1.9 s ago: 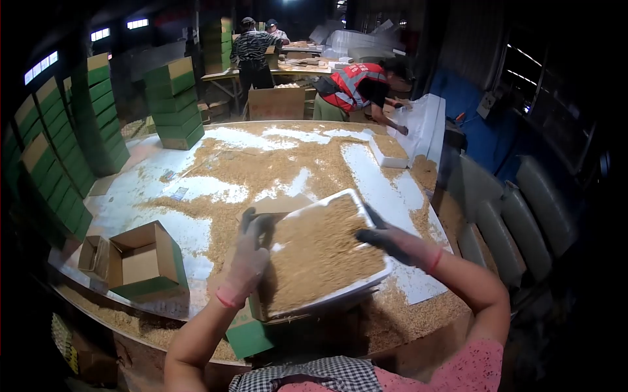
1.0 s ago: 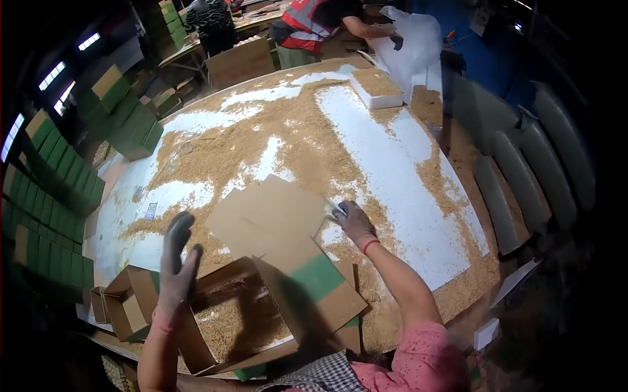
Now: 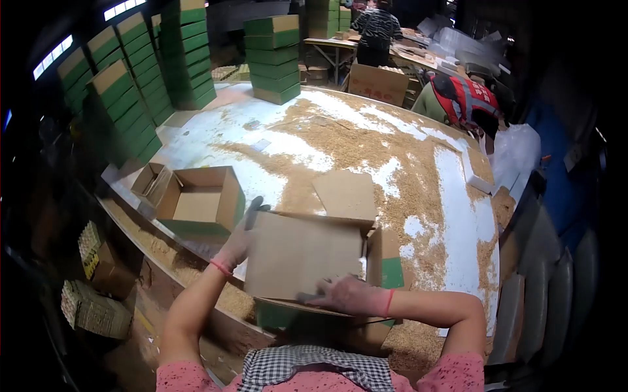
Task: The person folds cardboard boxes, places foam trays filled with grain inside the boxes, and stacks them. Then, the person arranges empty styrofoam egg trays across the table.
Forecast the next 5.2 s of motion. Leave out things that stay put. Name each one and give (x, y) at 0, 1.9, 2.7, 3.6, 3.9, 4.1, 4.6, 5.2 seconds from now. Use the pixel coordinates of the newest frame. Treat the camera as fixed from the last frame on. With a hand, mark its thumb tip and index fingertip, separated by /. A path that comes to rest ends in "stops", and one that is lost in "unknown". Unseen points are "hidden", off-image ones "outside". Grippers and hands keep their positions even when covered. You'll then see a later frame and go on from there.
green and brown cardboard box: (312, 274) (184, 205) stops
brown cardboard sheet: (304, 258) (171, 204) stops
green and brown cardboard box: hidden (300, 270) (376, 117) (310, 141) (284, 106) (242, 118) (279, 180) (353, 101)
left hand: (267, 230)/(263, 202) (195, 274)/(194, 266) (272, 202)/(263, 192) (273, 212)/(264, 195) (267, 218)/(252, 201) (266, 211)/(249, 198) (282, 220)/(275, 211) (119, 176)/(118, 163)
right hand: (332, 295)/(315, 296) (359, 217)/(377, 208) (418, 159)/(414, 157) (354, 134)/(349, 131) (324, 117)/(321, 116) (278, 123)/(272, 118) (333, 153)/(328, 152) (380, 156)/(374, 158)

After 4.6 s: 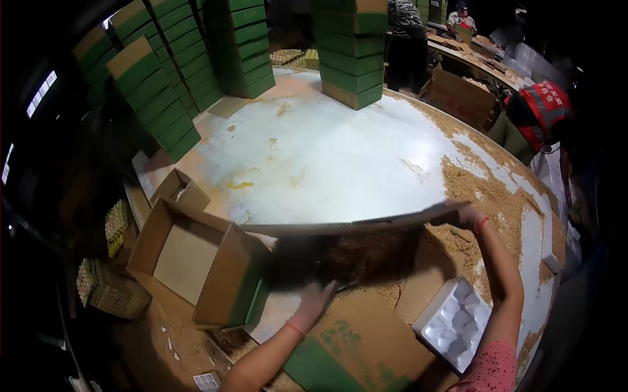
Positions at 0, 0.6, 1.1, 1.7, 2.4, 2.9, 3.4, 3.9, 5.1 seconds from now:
green and brown cardboard box: (343, 225) (474, 148) (376, 201) (394, 246) (394, 246) (394, 246) (394, 246) (394, 246) (454, 229)
stack of green boxes: (155, 100) (155, 100) (155, 100) (132, 98) (126, 88) (117, 124) stops
brown cardboard sheet: (228, 107) (228, 107) (228, 107) (228, 107) (228, 107) (228, 108) (268, 155) (410, 321) (410, 321)
left hand: (338, 293)/(332, 276) (97, 246)/(96, 220) (106, 198)/(108, 193) (151, 150)/(147, 137) (143, 160)/(143, 154) (144, 151)/(142, 145) unknown
right hand: (431, 222)/(423, 215) (506, 281)/(493, 271) (359, 275)/(350, 282) (280, 134)/(290, 93) (169, 145)/(176, 138) (213, 117)/(221, 111) unknown

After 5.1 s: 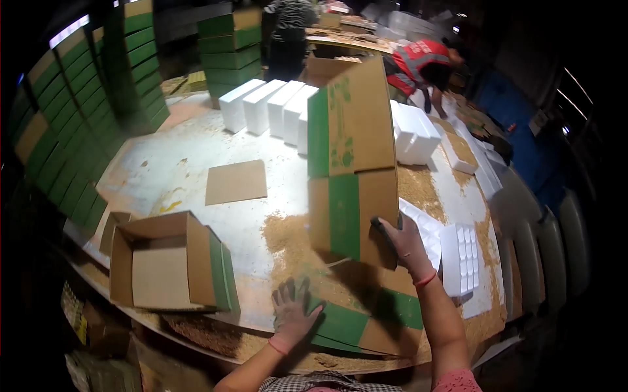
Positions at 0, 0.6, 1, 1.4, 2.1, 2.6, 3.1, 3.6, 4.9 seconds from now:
green and brown cardboard box: (353, 167) (201, 162) (314, 196) (360, 274) (387, 296) (385, 292) (375, 283) (385, 308) hidden
left hand: (321, 303)/(306, 281) (324, 323)/(303, 302) (332, 328)/(313, 304) (415, 330)/(441, 291) (363, 338)/(364, 327) (364, 327)/(363, 310) (373, 285)/(374, 251) (442, 349)/(458, 318) unknown
right hand: (378, 221)/(379, 215) (250, 157)/(242, 156) (380, 167)/(370, 166) (492, 256)/(491, 245) (540, 325)/(534, 329) (463, 328)/(487, 302) (433, 331)/(435, 322) (421, 280)/(429, 255) unknown

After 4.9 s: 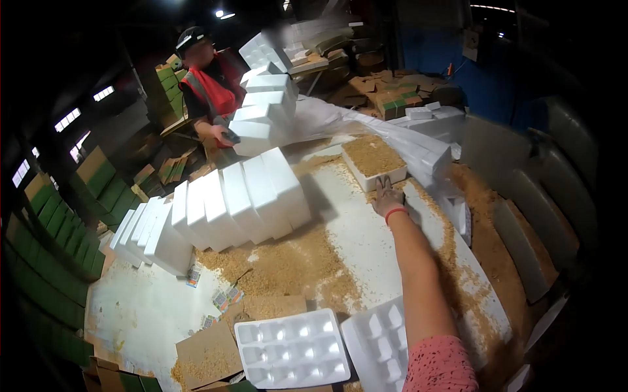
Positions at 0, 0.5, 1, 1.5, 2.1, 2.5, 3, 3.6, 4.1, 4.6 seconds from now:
brown cardboard sheet: (211, 355) (211, 355) (211, 355) (211, 355) (211, 355) (211, 355) (211, 355) (207, 354) (158, 332) outside
foam tray filled with grain: hidden hidden hidden (484, 304) (430, 335) outside outside outside outside hidden
small printed card: hidden hidden hidden hidden hidden hidden hidden (234, 383) (234, 383) outside

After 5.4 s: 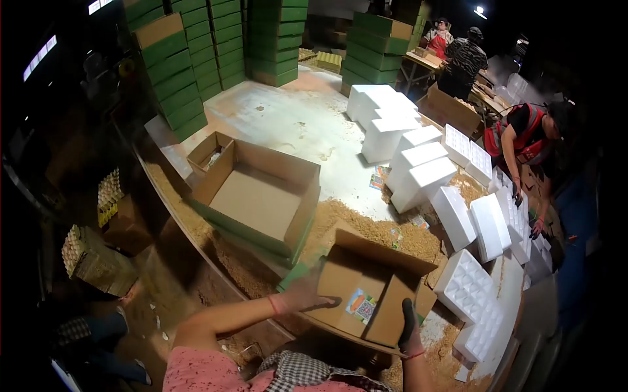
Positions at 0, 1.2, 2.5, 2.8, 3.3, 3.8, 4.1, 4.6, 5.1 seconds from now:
green and brown cardboard box: (257, 196) (263, 198) (298, 202) stops
green and brown cardboard box: (368, 292) (256, 158) (268, 163) stops
brown cardboard sheet: (358, 299) (221, 149) hidden hidden hidden hidden hidden hidden hidden
empty white foam egg tray: (465, 286) (465, 286) (488, 262) (520, 247) (508, 265) stops
empty white foam egg tray: (481, 331) (481, 331) (522, 308) (485, 266) (520, 274) stops
empty white foam egg tray: hidden hidden hidden hidden hidden (455, 194) (455, 194) (438, 194) (527, 286)
empty white foam egg tray: hidden hidden hidden hidden hidden (454, 175) (453, 176) (431, 172) (522, 256)
empty white foam egg tray: hidden hidden hidden hidden hidden (456, 160) (418, 148) (409, 156) (515, 215)
left hand: (334, 299)/(322, 254) (199, 212)/(200, 205) (496, 295)/(491, 274) (531, 269)/(524, 253) (522, 273)/(514, 267) (461, 164)/(442, 148) (427, 136)/(409, 123) (409, 173)/(408, 162) (502, 257)/(517, 235)
right hand: (412, 299)/(409, 292) (295, 248)/(297, 225) (509, 312)/(521, 305) (478, 287)/(484, 272) (517, 284)/(520, 277) (507, 255)/(512, 240) (458, 217)/(469, 204) (456, 200)/(446, 205) (521, 313)/(523, 292)

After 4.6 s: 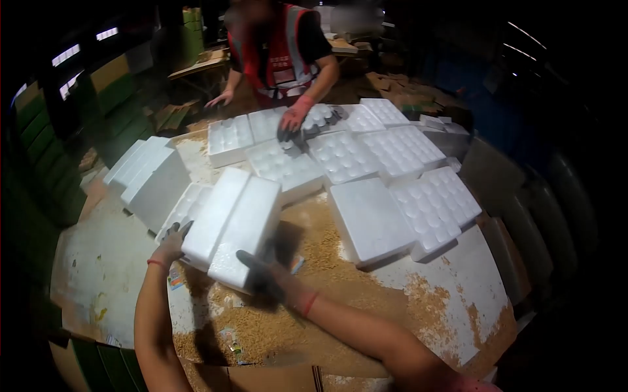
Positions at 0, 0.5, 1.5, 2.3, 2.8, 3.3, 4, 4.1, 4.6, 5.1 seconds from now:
empty white foam egg tray: (453, 196) (453, 196) (453, 196) (453, 196) (453, 196) (466, 191) (454, 191) stops
empty white foam egg tray: (247, 233) (488, 286) (522, 282) (484, 255) (477, 252) stops
empty white foam egg tray: (216, 216) (449, 266) (484, 279) (443, 282) stops
empty white foam egg tray: (185, 216) (350, 254) (454, 318) (461, 357) (506, 324) (499, 314) stops
empty white foam egg tray: hidden hidden hidden hidden hidden (189, 192) (189, 192) (189, 192) (145, 254) (160, 233)
empty white foam egg tray: hidden hidden hidden hidden hidden hidden hidden hidden (225, 250) (260, 280)
left hand: (194, 240)/(189, 222) (382, 350)/(393, 303) (473, 339)/(475, 317) (481, 378)/(480, 359) (520, 344)/(523, 324) (497, 316)/(493, 297) (409, 305)/(391, 282) (394, 309)/(375, 285) (192, 288)/(174, 276) (162, 260)/(152, 241)
right hand: (244, 259)/(261, 247) (498, 338)/(483, 294) (502, 294)/(511, 265) (479, 260)/(486, 243) (515, 307)/(515, 287) (481, 219)/(486, 200) (424, 253)/(428, 221) (396, 259)/(396, 232) (259, 289)/(252, 243) (309, 347)/(303, 303)

